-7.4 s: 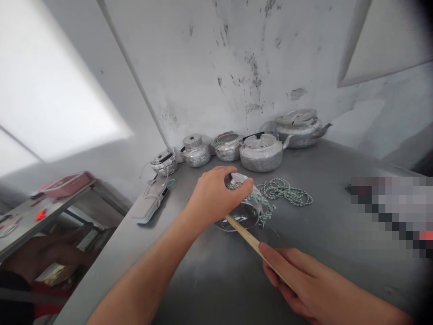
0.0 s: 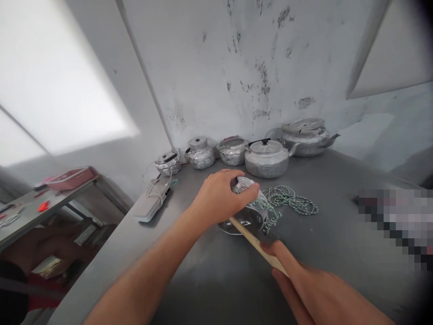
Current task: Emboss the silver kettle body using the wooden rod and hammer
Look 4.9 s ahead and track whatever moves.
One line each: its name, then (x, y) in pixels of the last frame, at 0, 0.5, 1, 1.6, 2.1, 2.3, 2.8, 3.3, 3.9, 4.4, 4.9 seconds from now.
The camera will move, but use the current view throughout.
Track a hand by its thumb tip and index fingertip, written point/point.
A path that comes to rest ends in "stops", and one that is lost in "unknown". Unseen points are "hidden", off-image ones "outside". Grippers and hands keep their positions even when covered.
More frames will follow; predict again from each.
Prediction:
dented silver kettle with cord-wrapped handle: (242, 206) (242, 206) (243, 205) (245, 208) (242, 209) (243, 207) (242, 209) (242, 210) (223, 206) (214, 212) (199, 219)
wooden-handled hammer: hidden hidden (262, 252) (262, 252) (208, 287) (208, 287) (208, 287) (208, 287) (238, 281) (249, 293) (266, 256)
left hand: (259, 185)/(249, 176) (258, 185)/(249, 176) (257, 186)/(249, 176) (256, 186)/(251, 177) (255, 187)/(248, 177) (255, 187)/(247, 177) (255, 187)/(247, 177) (258, 187)/(249, 178) (242, 202)/(233, 178) (239, 222)/(225, 175) (221, 239)/(217, 192)

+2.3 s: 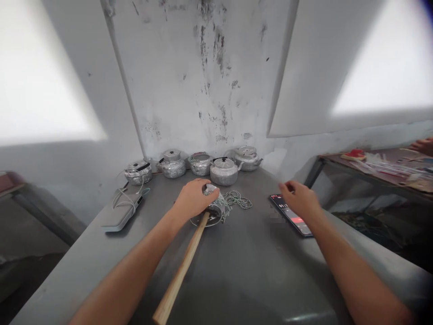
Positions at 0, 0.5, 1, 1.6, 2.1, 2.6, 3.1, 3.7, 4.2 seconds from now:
dented silver kettle with cord-wrapped handle: (209, 205) (208, 206) (209, 207) (196, 205) (189, 210) (177, 217) (177, 219) (179, 215) (181, 214)
wooden-handled hammer: (185, 262) (185, 262) (185, 262) (205, 255) (212, 256) (222, 235) (221, 220) (224, 217) (225, 218)
left hand: (217, 190)/(212, 184) (217, 190)/(212, 184) (219, 190)/(213, 185) (210, 200)/(203, 184) (208, 212)/(197, 183) (197, 224)/(191, 196) (198, 218)/(201, 194) (206, 203)/(201, 198) (204, 201)/(202, 200)
right hand: (276, 188)/(279, 184) (280, 192)/(283, 189) (244, 220)/(249, 222) (197, 258)/(204, 257) (223, 271)/(226, 282) (235, 248)/(240, 241) (227, 226)/(229, 218) (216, 222)/(229, 222) (217, 218)/(233, 226)

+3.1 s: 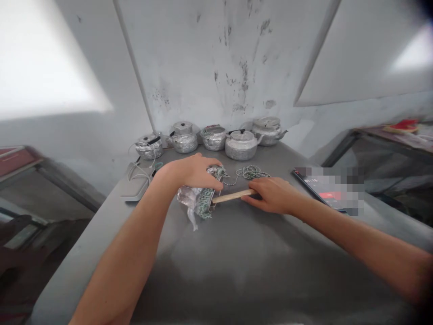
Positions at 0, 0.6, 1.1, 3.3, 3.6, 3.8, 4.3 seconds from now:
dented silver kettle with cord-wrapped handle: (198, 190) (200, 186) (202, 186) (214, 181) (214, 190) stops
wooden-handled hammer: (242, 193) (245, 191) (248, 191) (258, 190) stops
gray power bank and phone bundle with white cable: (138, 183) (138, 183) (138, 183) (138, 183) (148, 181) (146, 184) (162, 183)
left hand: (222, 189)/(222, 167) (230, 175)/(221, 171) (227, 174)/(223, 173) (176, 163)/(169, 157) (158, 173)/(154, 169) (153, 177)/(149, 173) (170, 164)/(160, 158)
right hand: (248, 200)/(249, 192) (237, 195)/(250, 196) (239, 192)/(254, 200) (241, 191)/(256, 200) (243, 191)/(255, 199) stops

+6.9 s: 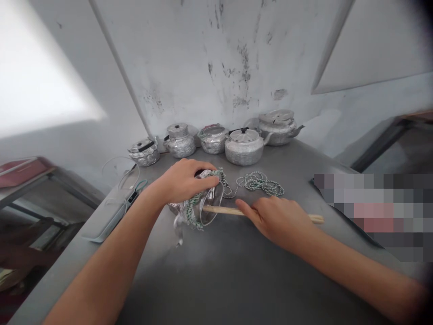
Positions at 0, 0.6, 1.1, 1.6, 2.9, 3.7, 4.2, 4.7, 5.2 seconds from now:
dented silver kettle with cord-wrapped handle: (193, 196) (193, 196) (193, 196) (193, 196) (207, 189) (214, 188) stops
wooden-handled hammer: (254, 213) (253, 214) (254, 212) (253, 212) (244, 223) (238, 220) (235, 217) stops
left hand: (219, 177)/(220, 174) (222, 176)/(221, 174) (222, 177)/(221, 174) (223, 176)/(222, 174) (233, 185)/(215, 167) (233, 184)/(234, 171) (227, 180)/(233, 169) stops
right hand: (241, 203)/(261, 224) (242, 202)/(260, 222) (245, 199)/(260, 219) (246, 202)/(261, 220) (250, 232)/(228, 213) (249, 235)/(217, 210) (258, 236)/(223, 208) unknown

